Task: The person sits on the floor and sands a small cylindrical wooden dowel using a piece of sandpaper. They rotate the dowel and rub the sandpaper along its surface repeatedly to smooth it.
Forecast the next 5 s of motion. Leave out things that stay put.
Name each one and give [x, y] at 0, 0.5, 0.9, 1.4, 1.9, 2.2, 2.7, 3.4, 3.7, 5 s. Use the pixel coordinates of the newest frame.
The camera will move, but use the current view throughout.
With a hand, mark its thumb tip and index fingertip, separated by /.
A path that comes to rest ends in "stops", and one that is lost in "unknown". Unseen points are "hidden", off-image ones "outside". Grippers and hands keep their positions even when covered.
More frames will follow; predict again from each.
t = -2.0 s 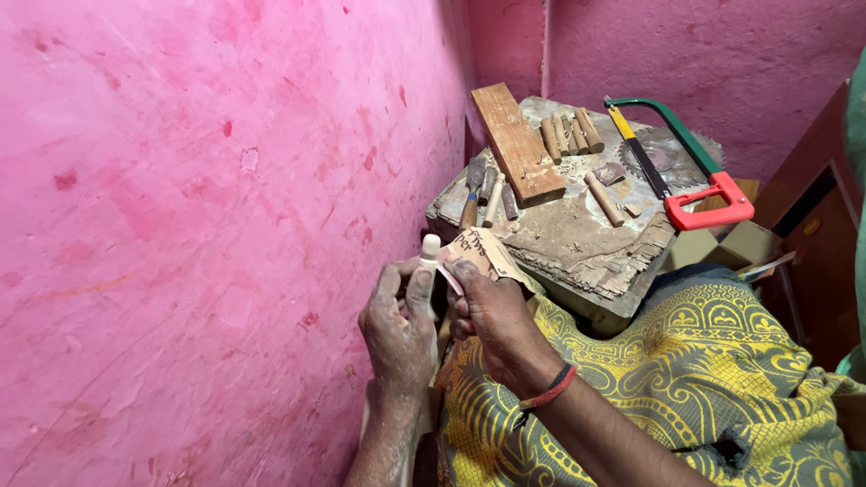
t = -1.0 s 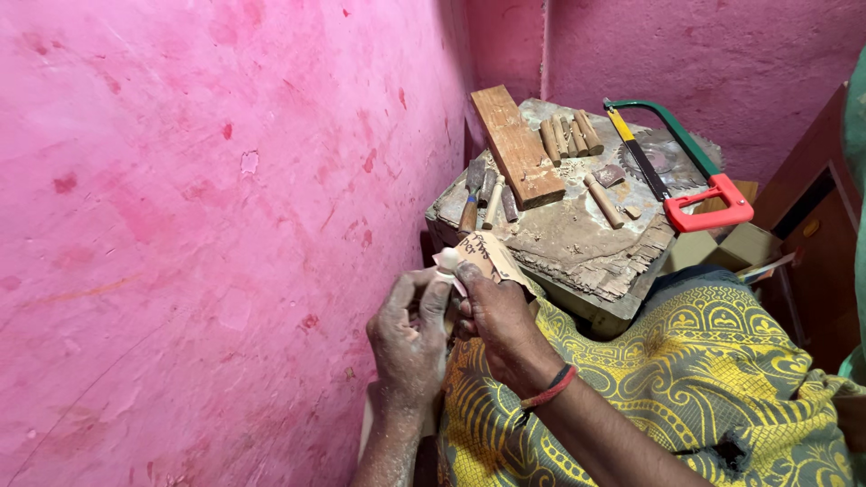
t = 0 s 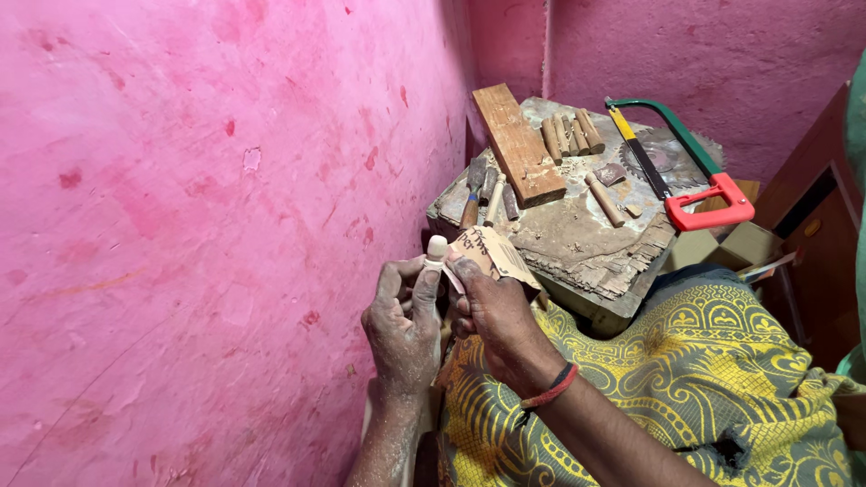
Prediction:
pale carved wooden dowel: [434, 262] [443, 271] [433, 261] [443, 269] [441, 269] [439, 269] [431, 259] [445, 272] [443, 273] [418, 292]
left hand: [429, 274]/[430, 274] [440, 277]/[435, 271] [431, 276]/[430, 274] [442, 273]/[439, 265] [440, 274]/[436, 266] [437, 275]/[438, 269] [428, 267]/[431, 267] [437, 275]/[436, 279] [437, 274]/[438, 278] [403, 275]/[418, 264]
right hand: [459, 257]/[455, 282] [461, 263]/[441, 268] [458, 260]/[457, 283] [463, 260]/[453, 276] [462, 261]/[454, 278] [461, 261]/[453, 281] [458, 262]/[456, 290] [459, 260]/[448, 279] [460, 260]/[446, 278] [467, 264]/[470, 288]

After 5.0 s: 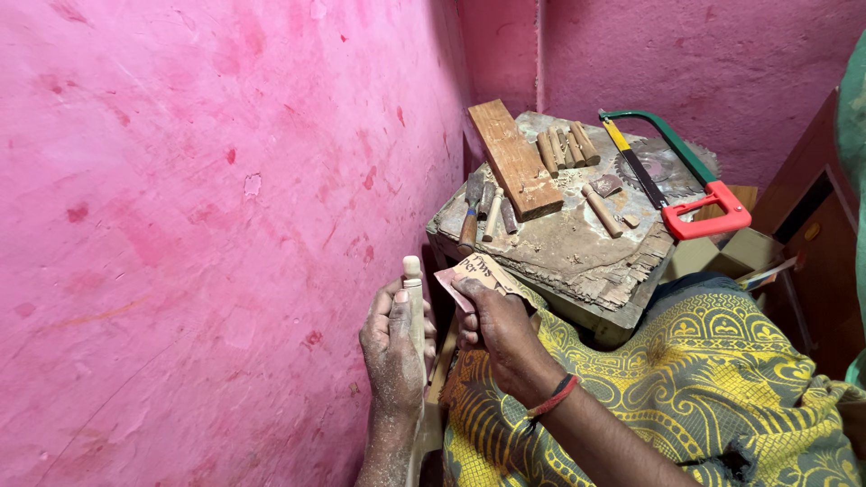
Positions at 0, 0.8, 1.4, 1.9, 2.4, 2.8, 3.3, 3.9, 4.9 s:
pale carved wooden dowel: [415, 308] [400, 279] [408, 326] [406, 331] [408, 332] [410, 331] [410, 332] [410, 331] [406, 317]
folded sandpaper sheet: [480, 277] [470, 279] [467, 280] [467, 281] [467, 285] [471, 282] [471, 281] [471, 280] [450, 282]
left hand: [401, 292]/[415, 280] [405, 286]/[415, 293] [380, 288]/[417, 290] [380, 295]/[413, 290] [383, 301]/[414, 290] [385, 303]/[418, 291] [381, 302]/[416, 293] [383, 302]/[415, 293] [382, 292]/[403, 280]
right hand: [463, 279]/[467, 303] [455, 281]/[456, 304] [442, 290]/[439, 299] [441, 291]/[442, 301] [442, 292]/[445, 303] [443, 292]/[445, 305] [443, 294]/[446, 308] [442, 294]/[447, 314] [416, 304]/[426, 329]

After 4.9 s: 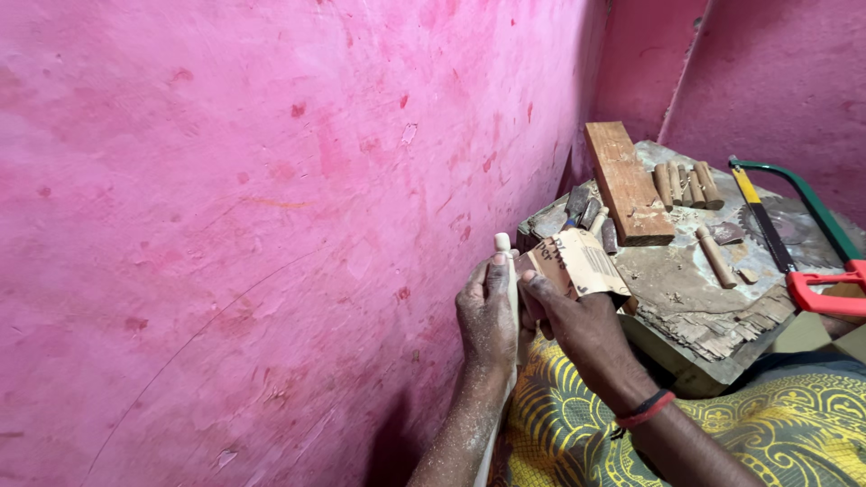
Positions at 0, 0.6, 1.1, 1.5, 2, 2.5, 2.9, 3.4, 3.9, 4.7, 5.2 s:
pale carved wooden dowel: [511, 288] [513, 276] [516, 247] [511, 247] [509, 254] [535, 270] [544, 271] [541, 270] [561, 271] [542, 265] [552, 255]
folded sandpaper sheet: [571, 265] [576, 261] [586, 250] [584, 251] [578, 253] [597, 263] [597, 274] [594, 273] [596, 278] [602, 273] [605, 274]
left hand: [498, 256]/[516, 252] [501, 261]/[518, 263] [513, 253]/[524, 257] [510, 252]/[529, 262] [506, 258]/[522, 269] [524, 272]/[544, 266] [538, 272]/[543, 280] [539, 272]/[541, 281] [555, 280]/[561, 277] [551, 268]/[552, 266] [553, 264]/[553, 273]
right hand: [531, 276]/[531, 304] [536, 270]/[533, 294] [546, 258]/[541, 288] [547, 259]/[541, 286] [538, 262]/[535, 292] [564, 265]/[550, 297] [575, 274]/[562, 307] [573, 275]/[570, 300] [577, 280]/[567, 295] [574, 271]/[574, 304] [577, 276]/[569, 304]

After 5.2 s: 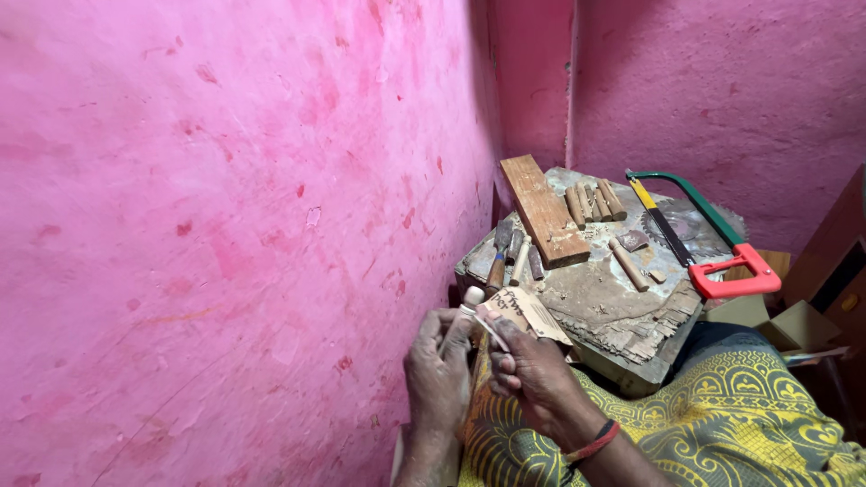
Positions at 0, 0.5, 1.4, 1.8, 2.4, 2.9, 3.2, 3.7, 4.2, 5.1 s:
pale carved wooden dowel: [467, 310] [488, 319] [478, 314] [471, 316] [483, 320] [462, 317] [465, 316] [455, 311] [470, 319] [449, 344]
folded sandpaper sheet: [521, 314] [520, 318] [520, 321] [519, 321] [516, 317] [512, 319] [516, 320] [513, 318] [505, 313] [482, 313]
left hand: [467, 319]/[472, 326] [479, 329]/[479, 343] [474, 323]/[479, 322] [470, 320]/[475, 318] [475, 324]/[472, 348] [459, 319]/[459, 347] [461, 319]/[462, 344] [452, 320]/[454, 344] [465, 333]/[475, 344] [460, 341]/[451, 344]
right hand: [499, 320]/[497, 349] [501, 318]/[499, 346] [501, 324]/[499, 350] [496, 323]/[498, 352] [500, 321]/[491, 347] [494, 324]/[492, 352] [498, 323]/[492, 347] [489, 326]/[487, 350] [490, 320]/[478, 340] [477, 319]/[491, 344]

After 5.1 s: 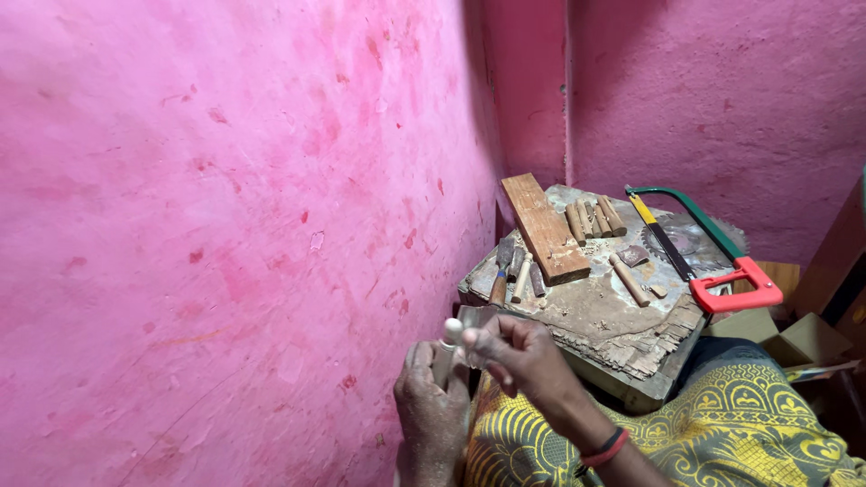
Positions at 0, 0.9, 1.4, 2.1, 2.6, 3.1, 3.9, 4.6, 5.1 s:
pale carved wooden dowel: [445, 357] [522, 337] [533, 332] [512, 351] [477, 349] [472, 340] [458, 349] [452, 351] [449, 342]
folded sandpaper sheet: [476, 326] [469, 369] [474, 338] [422, 344] [419, 351] [420, 356] [410, 351] [405, 360] [401, 363]
left hand: [457, 354]/[448, 357] [464, 352]/[467, 344] [412, 349]/[467, 366] [453, 352]/[440, 342] [443, 350]/[448, 345] [445, 347]/[452, 349] [437, 346]/[441, 344] stops
right hand: [471, 332]/[485, 357] [493, 344]/[490, 346] [503, 336]/[494, 330] [517, 356]/[501, 356] [485, 355]/[469, 335] [478, 346]/[465, 327] [467, 362]/[451, 337] [457, 363]/[447, 341] [457, 359]/[451, 338]

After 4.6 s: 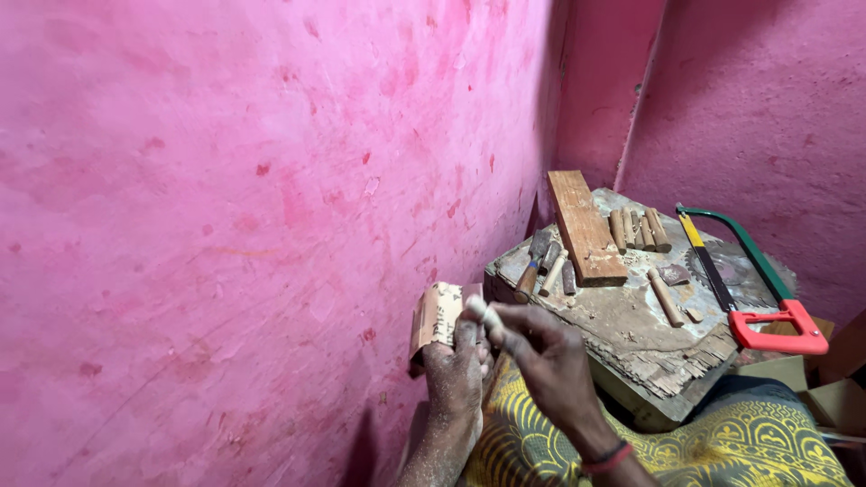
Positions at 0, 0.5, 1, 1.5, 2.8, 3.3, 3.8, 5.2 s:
pale carved wooden dowel: [492, 322] [489, 313] [491, 316] [497, 303] [489, 316] [499, 318] [496, 306] [504, 301]
left hand: [471, 311]/[478, 310] [471, 317]/[478, 308] [472, 311]/[444, 288] [471, 309]/[478, 303] [464, 314]/[470, 308] [473, 317]/[451, 292] [467, 312]/[475, 310] [477, 315]/[482, 326]
right hand: [496, 334]/[489, 311] [495, 331]/[492, 309] [493, 329]/[491, 306] [505, 314]/[491, 290] [498, 326]/[485, 299] [501, 330]/[491, 308] [505, 319]/[492, 298] [510, 315]/[494, 301]

